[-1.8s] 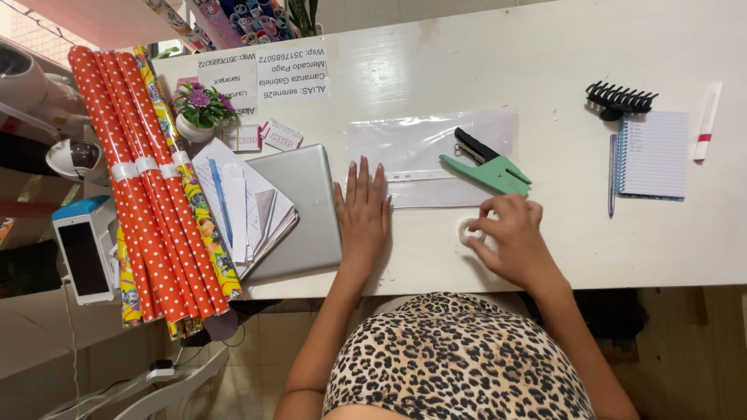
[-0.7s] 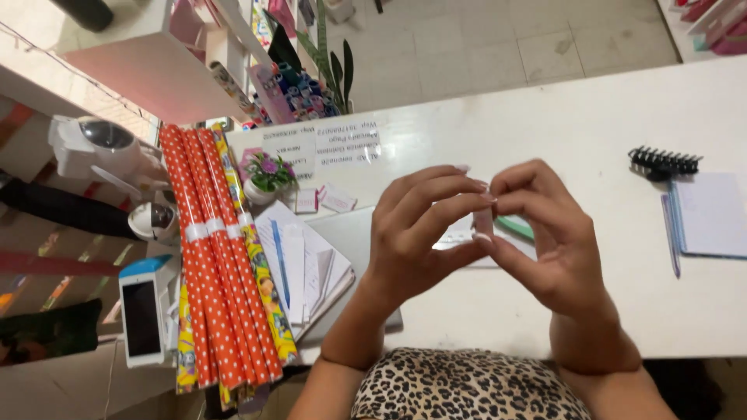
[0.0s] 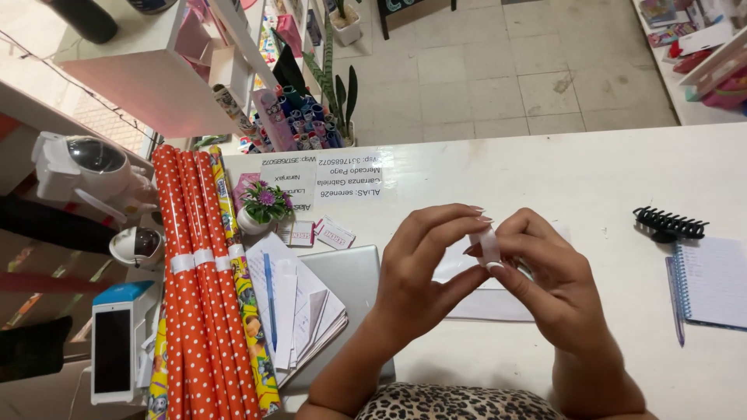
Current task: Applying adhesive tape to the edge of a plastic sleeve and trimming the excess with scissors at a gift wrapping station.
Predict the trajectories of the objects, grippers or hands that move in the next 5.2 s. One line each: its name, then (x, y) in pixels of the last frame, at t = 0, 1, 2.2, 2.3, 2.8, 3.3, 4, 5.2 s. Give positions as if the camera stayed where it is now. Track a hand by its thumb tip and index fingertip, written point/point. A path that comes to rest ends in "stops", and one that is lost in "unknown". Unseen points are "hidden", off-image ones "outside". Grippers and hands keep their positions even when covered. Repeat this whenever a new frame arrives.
roll of clear adhesive tape: (487, 246) (506, 272) (491, 273) (491, 272) (507, 273) (497, 268) (493, 269) (499, 267)
left hand: (492, 256)/(481, 222) (510, 282)/(495, 255) (493, 281)/(466, 259) (488, 278)/(467, 256) (518, 289)/(490, 266) (503, 284)/(479, 254) (499, 292)/(476, 246) (501, 292)/(487, 250)
right hand: (494, 266)/(475, 248) (523, 294)/(493, 286) (515, 296)/(482, 287) (512, 292)/(483, 288) (515, 274)/(507, 307) (506, 286)/(487, 288) (504, 295)/(471, 272) (500, 287)/(484, 288)

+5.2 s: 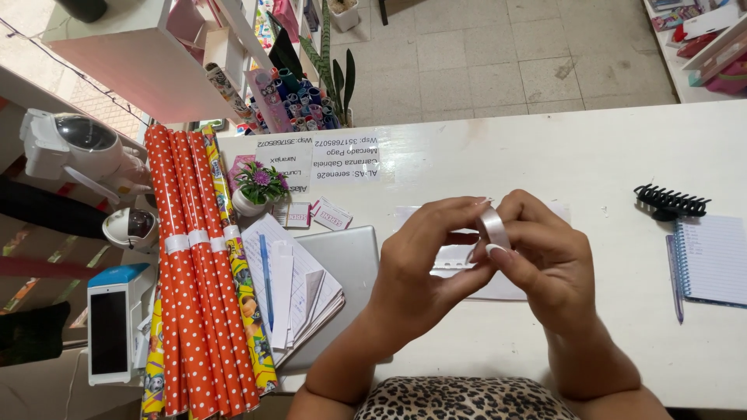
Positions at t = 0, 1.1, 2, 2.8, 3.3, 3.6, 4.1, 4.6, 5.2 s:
roll of clear adhesive tape: (494, 229) (501, 232) (505, 230) (500, 222) (472, 234) (447, 237) (473, 261) (494, 262) hidden
left hand: (495, 256)/(481, 210) (502, 260)/(491, 211) (506, 257)/(496, 210) (489, 240)/(491, 235) (450, 225)/(446, 219) (434, 215)/(435, 220) (452, 257)/(432, 212) (456, 266)/(469, 257) (476, 276)/(487, 227)
right hand: (494, 249)/(478, 253) (508, 236)/(490, 261) (507, 236)/(486, 258) (490, 243)/(479, 230) (473, 254)/(472, 242) (462, 277)/(473, 231) (452, 279)/(441, 254) (477, 299)/(455, 260) (481, 258)/(477, 259)

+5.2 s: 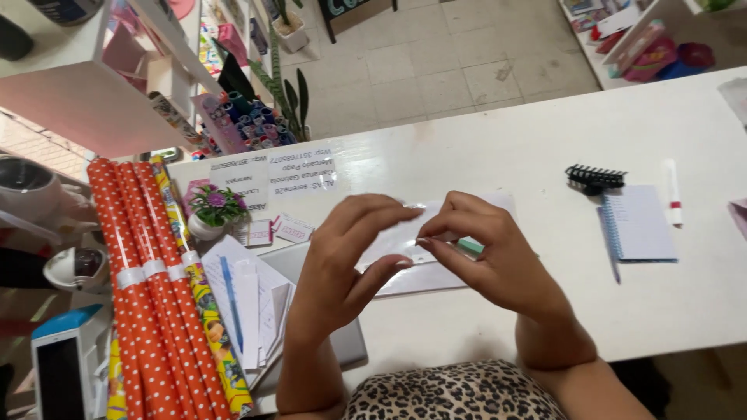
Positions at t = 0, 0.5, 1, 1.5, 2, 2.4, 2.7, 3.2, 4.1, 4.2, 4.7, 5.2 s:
left hand: (411, 255)/(417, 210) (419, 268)/(420, 254) (385, 266)/(383, 265) (374, 260)/(376, 260) (362, 261)/(360, 257) (363, 264)/(357, 264) (365, 262)/(361, 263) (363, 260)/(359, 261) (347, 266)/(344, 258) (350, 263)/(355, 250) (407, 278)/(395, 256) (404, 275)/(395, 255)
right hand: (422, 242)/(419, 244) (429, 265)/(422, 261) (414, 265)/(404, 252) (404, 259)/(402, 253) (414, 255)/(415, 252) (413, 254)/(416, 253) (410, 253)/(415, 253) (411, 251)/(416, 252) (410, 253)/(414, 254) (411, 252)/(414, 253) (415, 249)/(417, 239) (421, 248)/(419, 243)

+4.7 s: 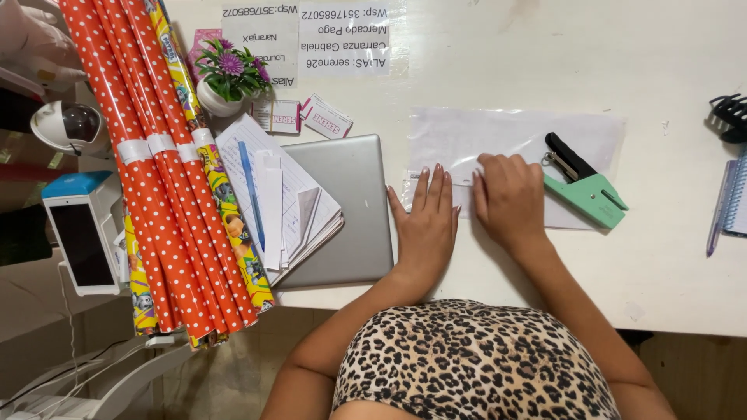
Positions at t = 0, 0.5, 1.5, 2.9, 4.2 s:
green and black plier stapler: (585, 187) (585, 187) (596, 187) (603, 183) (605, 175)
left hand: (456, 205)/(449, 177) (453, 201)/(448, 176) (477, 210)/(474, 177) (472, 207)/(476, 169) (501, 226)/(500, 182)
right hand: (476, 174)/(480, 161) (481, 173)/(481, 166) (504, 175)/(511, 164) (531, 174)/(532, 167) (548, 187)/(557, 172)

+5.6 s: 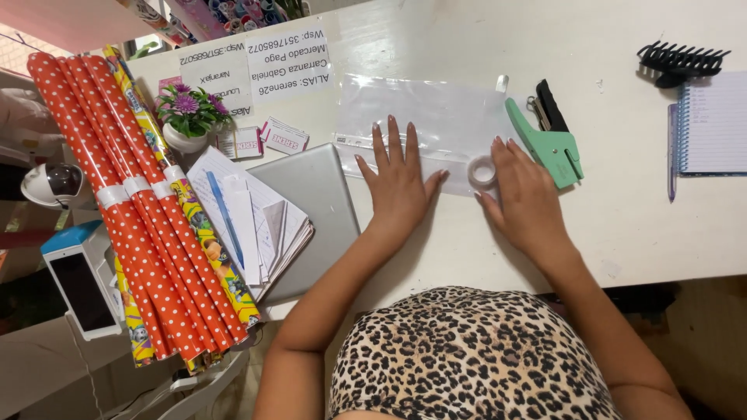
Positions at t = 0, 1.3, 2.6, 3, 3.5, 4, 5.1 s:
roll of clear adhesive tape: (482, 173) (482, 173) (418, 185) (423, 187) (429, 194) (416, 204) (419, 215)
clear plastic sleeve with white paper: (423, 134) (412, 110) (413, 122) (413, 120) (412, 121) (419, 126) (428, 119)
left hand: (445, 170)/(410, 129) (413, 207)/(413, 138) (405, 215)/(406, 146) (406, 215)/(406, 147) (406, 215)/(403, 146) (404, 156)/(405, 143) (424, 176)/(408, 141)
right hand: (481, 193)/(493, 148) (461, 187)/(481, 138) (415, 199)/(424, 191) (424, 182)/(434, 196) (433, 197)/(436, 173) (418, 203)/(419, 192) (422, 221)/(422, 210)

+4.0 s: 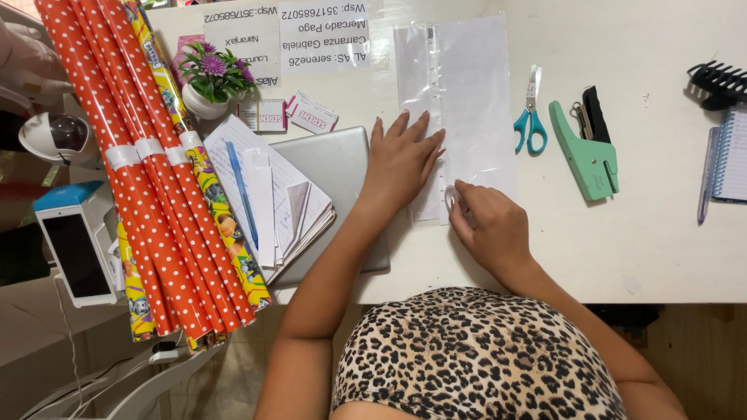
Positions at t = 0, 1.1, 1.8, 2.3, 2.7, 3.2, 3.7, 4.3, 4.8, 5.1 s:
roll of clear adhesive tape: (452, 199) (451, 212) (454, 223) (453, 236) (457, 236) (459, 239) (479, 233) (457, 198) (436, 209) (429, 210)
teal-handled scissors: (530, 113) (530, 113) (530, 113) (530, 113) (530, 113) (530, 113) (530, 113) (539, 127) (537, 135) (536, 146)
left hand: (443, 148)/(443, 135) (461, 171)/(448, 133) (462, 183)/(446, 130) (460, 206)/(446, 129) (456, 218)/(444, 128) (458, 218)/(441, 119) (479, 239)/(481, 206) (456, 207)/(453, 181) (437, 214)/(424, 191) (431, 223)/(416, 197)
right hand: (454, 199)/(455, 188) (454, 218)/(455, 206) (458, 232)/(461, 213) (460, 241)/(454, 225) (455, 248)/(466, 219) (455, 256)/(464, 226) (480, 258)/(477, 216) (533, 151)/(549, 148) (550, 164)/(565, 162) (559, 180)/(570, 155)

